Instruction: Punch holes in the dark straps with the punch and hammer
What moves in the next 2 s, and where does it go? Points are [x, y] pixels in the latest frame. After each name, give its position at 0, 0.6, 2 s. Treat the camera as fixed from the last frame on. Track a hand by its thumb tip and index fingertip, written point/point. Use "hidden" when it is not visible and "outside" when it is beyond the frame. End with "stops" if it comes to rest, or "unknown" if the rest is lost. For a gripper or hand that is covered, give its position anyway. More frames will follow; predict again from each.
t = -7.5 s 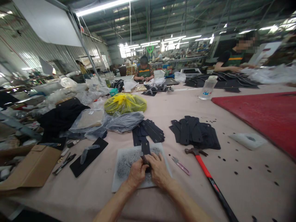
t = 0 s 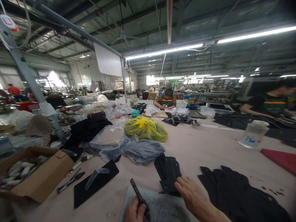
dark strap: [174, 179] outside hidden
left hand: [144, 202]/[146, 199] [145, 203]/[146, 205] unknown
right hand: [182, 189]/[177, 191] outside unknown

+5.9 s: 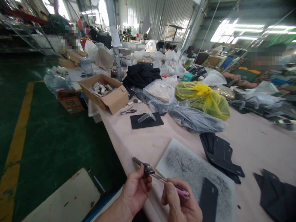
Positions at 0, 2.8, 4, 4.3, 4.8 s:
metal hole punch: [143, 166] [117, 176] [118, 176] [120, 177] [116, 175]
pink thread snips: [170, 186] [146, 194] [154, 194] [151, 193] [149, 193]
left hand: [144, 166]/[148, 167] [121, 175]/[125, 169] [125, 177]/[128, 174] [126, 178]/[129, 174] [122, 176]/[126, 172]
right hand: [169, 183]/[168, 183] [145, 193]/[144, 189] [157, 190]/[152, 191] [151, 191]/[149, 189] [147, 190]/[145, 189]

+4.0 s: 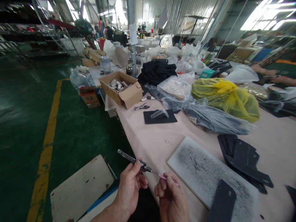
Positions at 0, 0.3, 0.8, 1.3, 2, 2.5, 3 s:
pink thread snips: [167, 180] [164, 179] [161, 178] [160, 176] [158, 177] [167, 180] [178, 185]
right hand: [171, 177]/[166, 178] [165, 177]/[162, 176] [161, 176]/[159, 175] [159, 173]/[157, 178] [158, 175]/[156, 176] unknown

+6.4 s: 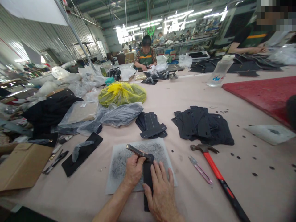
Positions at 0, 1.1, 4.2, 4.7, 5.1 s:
red-handled claw hammer: [217, 174] [217, 174] [233, 181] [240, 187] [240, 187]
metal hole punch: [140, 153] [143, 153] [147, 151] [136, 143] [134, 151]
dark strap: [148, 183] [150, 181] [148, 183] [149, 181] [147, 176]
left hand: [145, 156]/[147, 155] [147, 156]/[150, 155] [147, 157]/[150, 159] [142, 148]/[143, 149] [139, 156]/[142, 156]
right hand: [147, 184]/[150, 166] [152, 194]/[150, 167] [229, 189]/[229, 181] [149, 212]/[142, 180] [149, 209]/[141, 179]

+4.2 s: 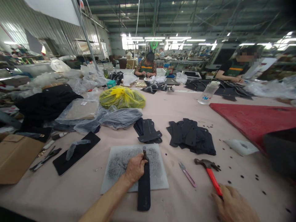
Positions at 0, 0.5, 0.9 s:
red-handled claw hammer: [215, 183] [219, 186] [219, 186]
metal hole punch: [145, 155] [135, 146] [133, 153]
dark strap: [144, 184] [144, 183] [144, 177]
left hand: [145, 160]/[147, 162] [141, 151]/[142, 152] [138, 158]/[140, 159]
right hand: [211, 190]/[211, 185] [143, 211]/[139, 182] [144, 207]/[138, 179]

